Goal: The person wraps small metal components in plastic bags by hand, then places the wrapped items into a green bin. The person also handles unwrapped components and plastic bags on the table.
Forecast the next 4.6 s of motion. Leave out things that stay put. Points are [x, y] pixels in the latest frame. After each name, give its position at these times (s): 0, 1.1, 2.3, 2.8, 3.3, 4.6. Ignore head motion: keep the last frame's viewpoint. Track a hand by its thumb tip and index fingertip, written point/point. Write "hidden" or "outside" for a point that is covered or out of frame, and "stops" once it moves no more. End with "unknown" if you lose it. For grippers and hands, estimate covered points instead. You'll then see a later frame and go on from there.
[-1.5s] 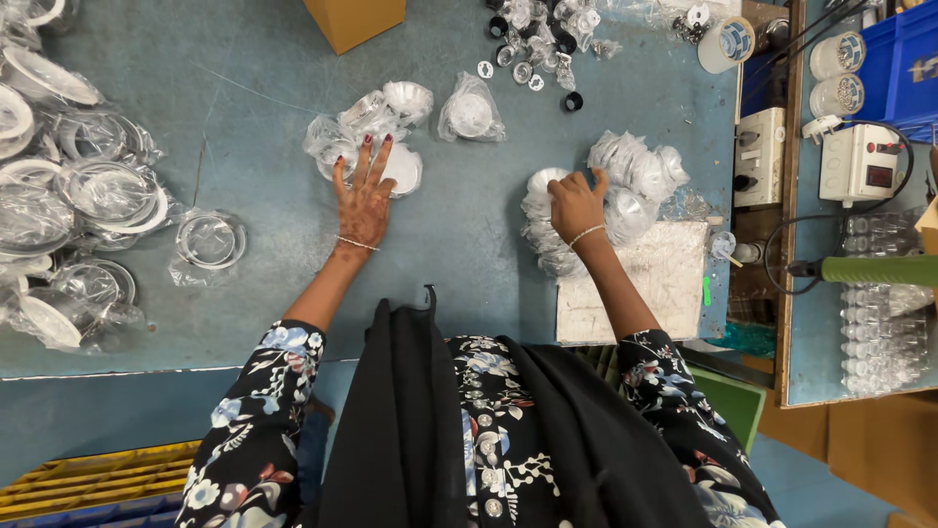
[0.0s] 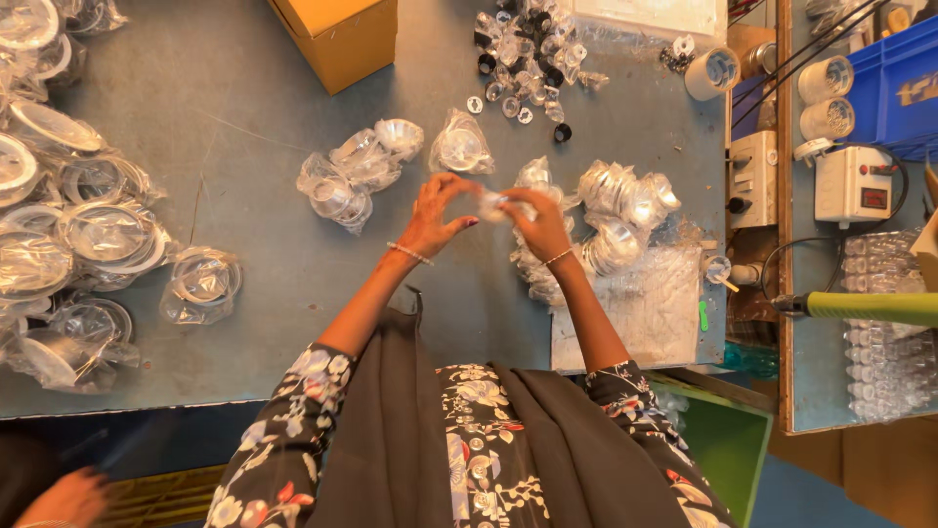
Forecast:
bagged round white component: [491, 205] [552, 198] hidden hidden hidden hidden
bagged shiny reflector cup: [399, 138] [425, 144] [535, 189] [555, 189] hidden hidden
bagged silver reflector: [361, 153] [361, 153] [361, 153] [440, 166] [563, 198] [559, 190]
plastic-wrapped round reflector: [377, 173] [377, 173] [377, 173] [377, 173] [402, 201] [599, 238]
left hand: [473, 221]/[472, 194] [439, 152]/[433, 141] [457, 182]/[436, 156] [433, 162]/[429, 169] [405, 224]/[392, 205] [350, 202]/[316, 173]
right hand: [500, 206]/[500, 194] [563, 213]/[560, 192] [548, 199]/[548, 196] [553, 210]/[561, 199] [576, 231]/[581, 211] [584, 222]/[599, 227]

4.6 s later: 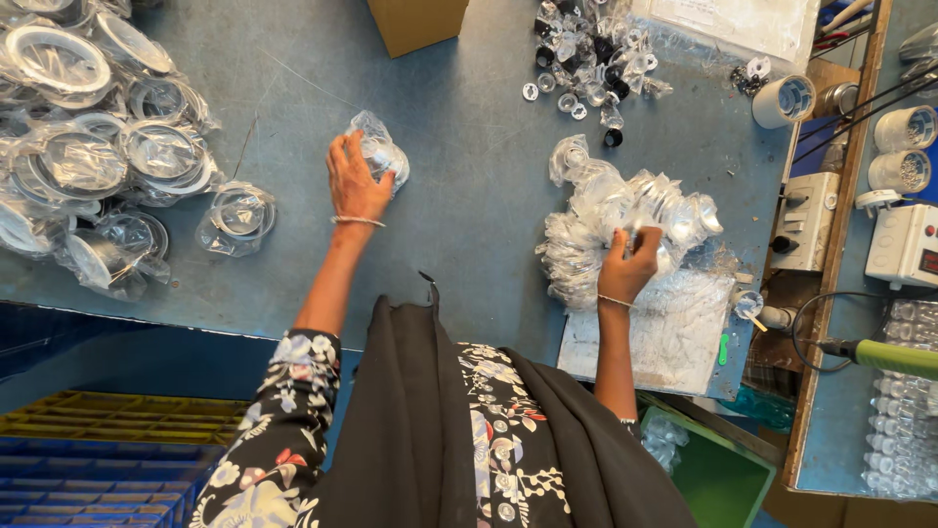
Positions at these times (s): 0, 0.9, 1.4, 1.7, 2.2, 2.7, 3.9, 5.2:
plastic-wrapped round reflector: [633, 230] [621, 226] [628, 228] [634, 231] [637, 268] [604, 315] [532, 404] [562, 395]
silver component in clear bag: [377, 150] [383, 155] [361, 135] [393, 150] [450, 159] stops
left hand: [390, 166]/[363, 132] [413, 182]/[365, 132] [389, 153]/[349, 124] [408, 172]/[380, 129] [514, 216]/[487, 164] [531, 246]/[525, 240] [498, 260]/[482, 255] [490, 271]/[479, 259]
right hand: [618, 229]/[633, 237] [595, 245]/[607, 242] [592, 243]/[605, 241] [590, 242]/[601, 241] [598, 250]/[596, 238] [541, 273]/[543, 260] [495, 275]/[493, 251] [528, 284]/[510, 261]

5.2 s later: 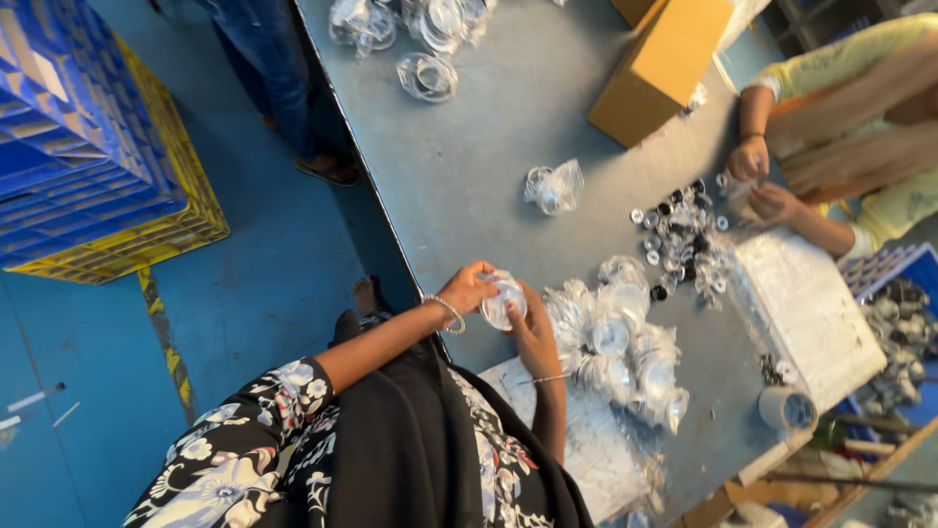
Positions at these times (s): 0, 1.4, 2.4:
left hand: [496, 288]/[497, 276] [497, 301]/[504, 296] [497, 327]/[494, 286]
right hand: [515, 309]/[519, 289] [501, 295]/[500, 295] [501, 306]/[498, 300]

